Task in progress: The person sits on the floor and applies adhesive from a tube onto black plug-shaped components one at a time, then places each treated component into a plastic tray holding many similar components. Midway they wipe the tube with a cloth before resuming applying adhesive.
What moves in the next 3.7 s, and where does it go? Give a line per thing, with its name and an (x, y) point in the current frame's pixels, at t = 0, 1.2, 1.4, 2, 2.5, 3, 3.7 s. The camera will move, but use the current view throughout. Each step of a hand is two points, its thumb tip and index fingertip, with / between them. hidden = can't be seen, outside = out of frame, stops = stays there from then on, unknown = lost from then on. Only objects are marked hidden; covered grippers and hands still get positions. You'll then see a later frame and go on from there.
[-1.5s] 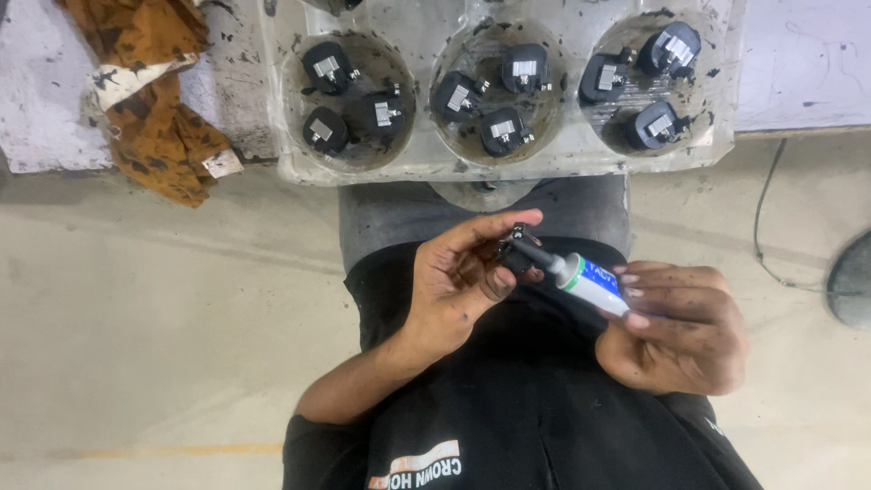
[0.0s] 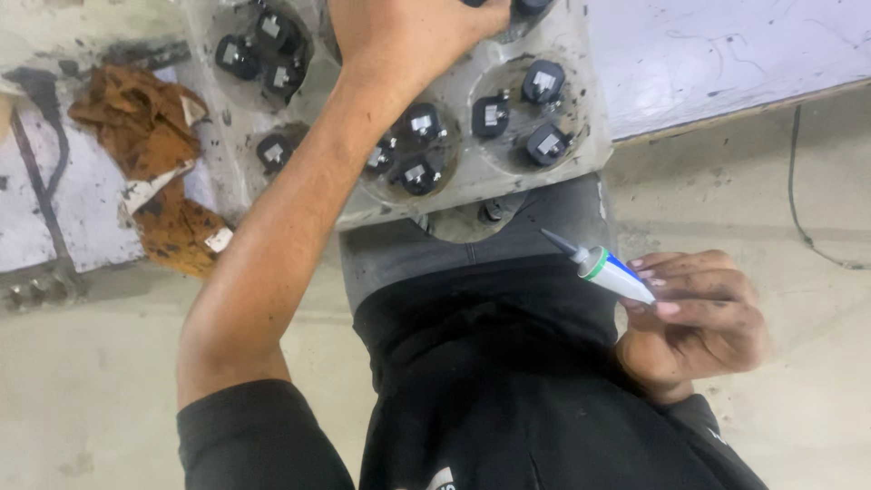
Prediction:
white and blue adhesive tube: (611, 274) (616, 203) (601, 206) (444, 262) (444, 281) (452, 294) (454, 280)
black plug-shaped component: hidden hidden outside (322, 234) (335, 257) (345, 261) (369, 269)
right hand: (634, 285)/(670, 301) (649, 209)/(654, 184) (618, 212)/(636, 204) (460, 280)/(480, 275) (458, 308)/(477, 296) (466, 317)/(484, 311) (470, 294)/(497, 296)

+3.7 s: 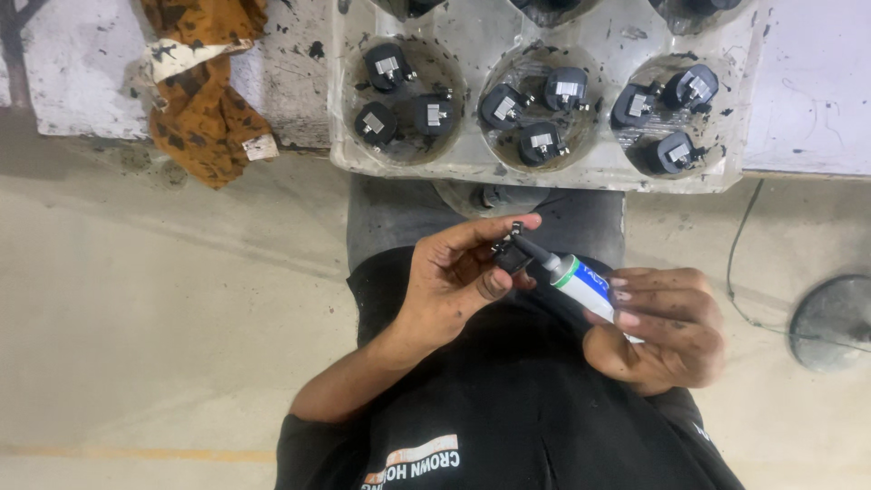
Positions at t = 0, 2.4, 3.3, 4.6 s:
white and blue adhesive tube: (581, 284) (685, 254) (556, 276) (564, 277)
black plug-shaped component: hidden hidden (468, 220) (493, 246)
right hand: (593, 302)/(638, 314) (700, 264)/(726, 265) (566, 295)/(594, 298) (580, 291)/(618, 299)

